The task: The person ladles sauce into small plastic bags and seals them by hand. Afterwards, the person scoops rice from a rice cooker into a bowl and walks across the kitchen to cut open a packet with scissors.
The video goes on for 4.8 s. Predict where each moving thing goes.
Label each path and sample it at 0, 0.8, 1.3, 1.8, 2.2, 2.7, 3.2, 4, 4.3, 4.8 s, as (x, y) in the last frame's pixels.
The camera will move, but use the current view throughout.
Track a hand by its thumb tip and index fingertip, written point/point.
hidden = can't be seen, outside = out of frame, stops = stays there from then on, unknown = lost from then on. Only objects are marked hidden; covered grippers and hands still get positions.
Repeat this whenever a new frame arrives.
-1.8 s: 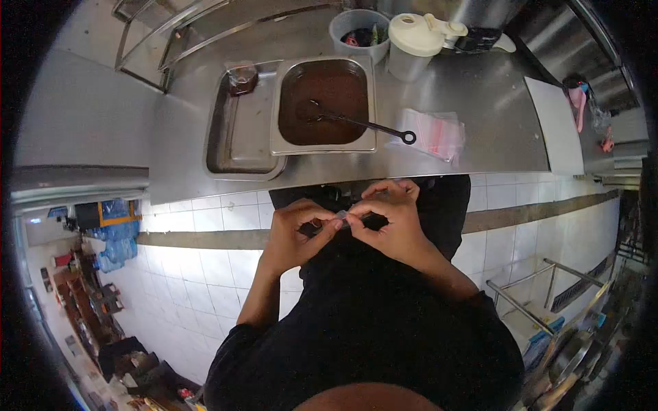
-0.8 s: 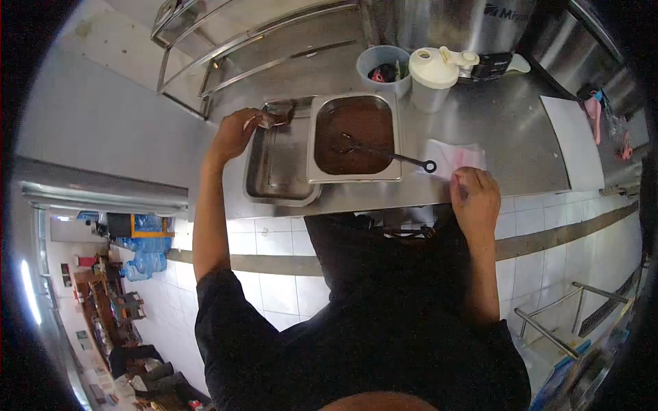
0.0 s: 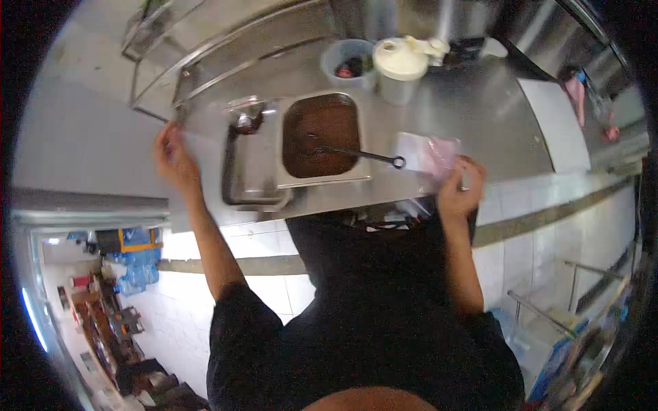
small zip bag: hidden (464, 89) (422, 206) (359, 221) (349, 223) (345, 223) (347, 229) (345, 231) (344, 228) (352, 236)
pack of red-striped zip bags: (429, 155) (436, 141) (428, 140) stops
left hand: (181, 136)/(175, 129) (438, 182)/(433, 155) (409, 224)/(408, 213) (361, 234)/(361, 232) (347, 238)/(347, 236) (360, 241)/(347, 228) (343, 248)/(342, 246) (345, 251)/(340, 256) (352, 243)/(347, 248) (357, 249)/(356, 249)
right hand: (447, 165)/(451, 159) (481, 106)/(484, 103) (416, 220)/(424, 219) (369, 250)/(370, 228) (360, 245)/(358, 226) (363, 249)/(362, 236) (347, 258)/(351, 248) (353, 253)/(362, 241) (355, 255)/(363, 243) (368, 257)/(370, 252)

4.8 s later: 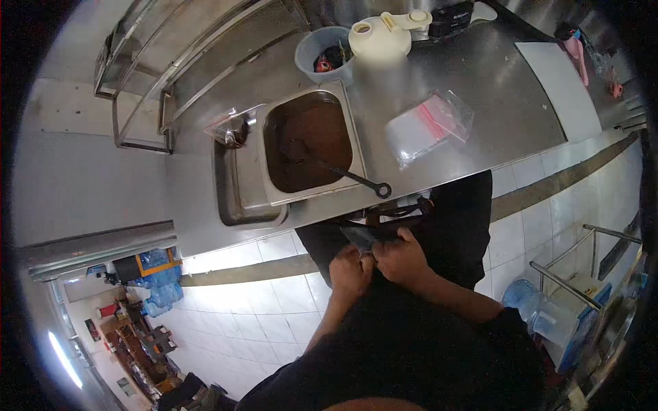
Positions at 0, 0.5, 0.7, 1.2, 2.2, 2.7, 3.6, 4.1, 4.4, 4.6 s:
black ladle: (334, 169) (334, 169) (334, 169) (334, 169) (334, 169) (319, 149) (334, 126) (276, 76) (275, 89) (274, 90)
small zip bag: (359, 238) (356, 229) (360, 226) (357, 230) (310, 256) (273, 251) (235, 198) (264, 141) stops
left hand: (366, 252)/(365, 252) (365, 243)/(363, 247) (365, 243)/(365, 247) (361, 249)/(356, 257) (328, 260)/(297, 238) (297, 254)/(237, 236) (261, 195)/(187, 181) (289, 147)/(215, 120) (284, 143)/(212, 117) (280, 140)/(210, 117)
right hand: (379, 258)/(380, 252) (371, 251)/(369, 238) (366, 251)/(365, 235) (368, 248)/(371, 238) (328, 252)/(328, 221) (336, 145)/(339, 139) (346, 128)/(359, 119) (307, 79)/(325, 63) (304, 91)/(316, 73) (305, 91)/(316, 74)

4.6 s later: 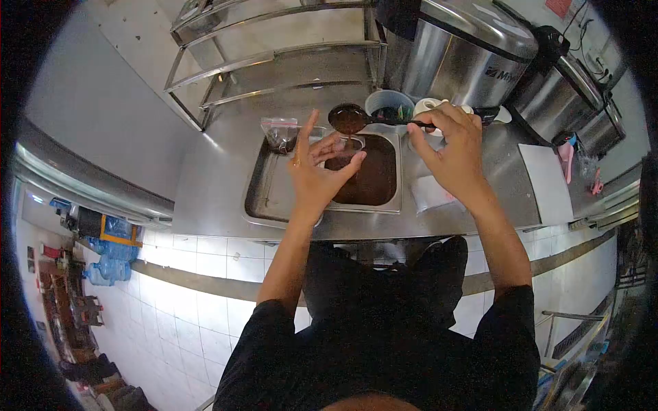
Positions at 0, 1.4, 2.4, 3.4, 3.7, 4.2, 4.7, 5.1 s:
black ladle: (380, 120) (397, 150) stops
small zip bag: (347, 150) (365, 203) (368, 230) (363, 243) (331, 231) (280, 143) stops
left hand: (363, 156)/(317, 112) (349, 210)/(347, 207) (363, 227)/(361, 222) (362, 240)/(359, 235) (327, 218)/(325, 218) (248, 119)/(242, 107) (308, 311)/(307, 319) (345, 285)/(333, 262)
right hand: (413, 131)/(421, 124) (383, 204)/(382, 198) (379, 224)/(375, 221) (375, 238)/(373, 234) (405, 221)/(410, 204) (465, 205)/(469, 194) (477, 202)/(480, 197) (392, 249)/(393, 242)

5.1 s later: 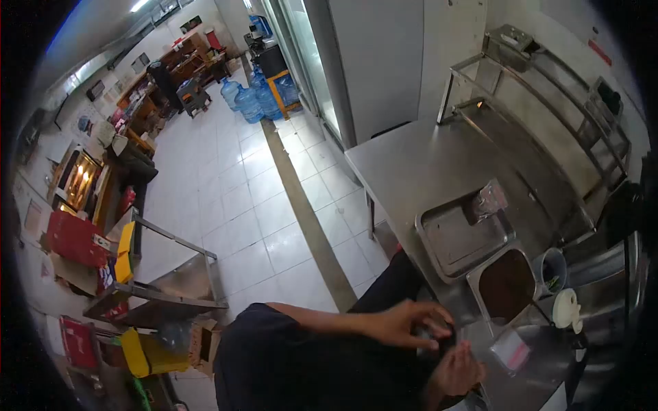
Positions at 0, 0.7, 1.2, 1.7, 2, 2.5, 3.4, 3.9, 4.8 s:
black ladle: (533, 303) (533, 303) (533, 303) (533, 303) (533, 303) (533, 303) (533, 303) (509, 296) (568, 285)
small zip bag: hidden (454, 339) (438, 343) (427, 329) (424, 334) (422, 320) (428, 314) (438, 287) (513, 270)
left hand: (432, 342)/(443, 321) (449, 344)/(465, 299) (443, 356)/(445, 339) (424, 340)/(419, 344) (420, 337)/(416, 340) (421, 325)/(412, 319) (433, 330)/(457, 304) (452, 303)/(460, 274) (518, 290)/(530, 258)
right hand: (461, 351)/(469, 349) (449, 346)/(465, 340) (442, 352)/(451, 350) (412, 347)/(422, 343) (431, 349)/(434, 353) (408, 345)/(415, 334) (504, 325)/(519, 316) (520, 308)/(523, 302) (576, 311)/(574, 310)

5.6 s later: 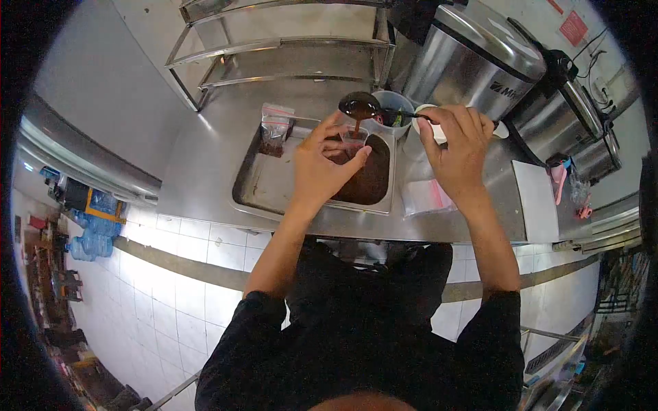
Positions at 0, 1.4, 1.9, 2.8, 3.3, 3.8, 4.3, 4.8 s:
black ladle: (391, 111) (384, 198) stops
small zip bag: (353, 142) (339, 255) (336, 257) (270, 143) stops
left hand: (364, 150)/(339, 114) (331, 247)/(327, 244) (335, 254)/(333, 247) (197, 120)/(194, 109) (294, 300)/(290, 303) (337, 266)/(336, 261) (352, 262)/(352, 244) (363, 259)/(366, 247)
right hand: (421, 123)/(426, 116) (352, 243)/(348, 237) (342, 255)/(344, 246) (455, 197)/(450, 191) (449, 194)/(448, 191) (445, 195)/(445, 191) (456, 196)/(460, 188) (453, 196)/(450, 191)

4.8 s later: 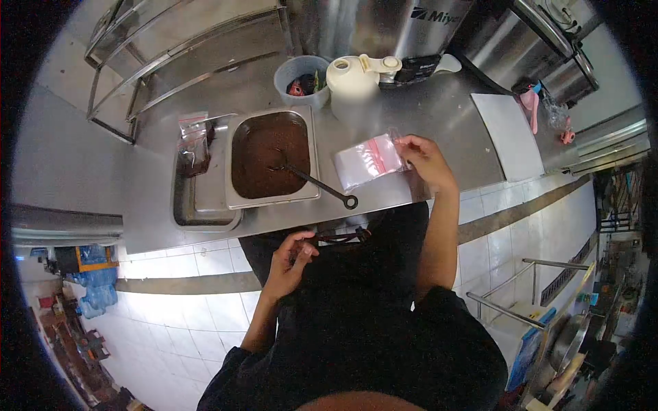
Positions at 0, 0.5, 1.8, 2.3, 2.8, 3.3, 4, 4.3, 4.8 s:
small zip bag: hidden (404, 153) (310, 236) (301, 240) (276, 247) (281, 246) (285, 254) (285, 252) (297, 266)
left hand: (311, 249)/(312, 234) (327, 250)/(331, 237) (304, 242)/(300, 241) (299, 255)/(303, 248) (293, 264)/(288, 263) (292, 261)/(288, 262) (286, 266)/(286, 273) (284, 266)/(279, 273) (292, 279)/(292, 279)
right hand: (401, 152)/(396, 147) (409, 154)/(412, 143) (383, 219)/(397, 210) (309, 260)/(306, 243) (291, 276)/(285, 251) (296, 269)/(297, 255) (298, 265)/(303, 257) (305, 278)/(304, 269) (311, 289)/(313, 282)

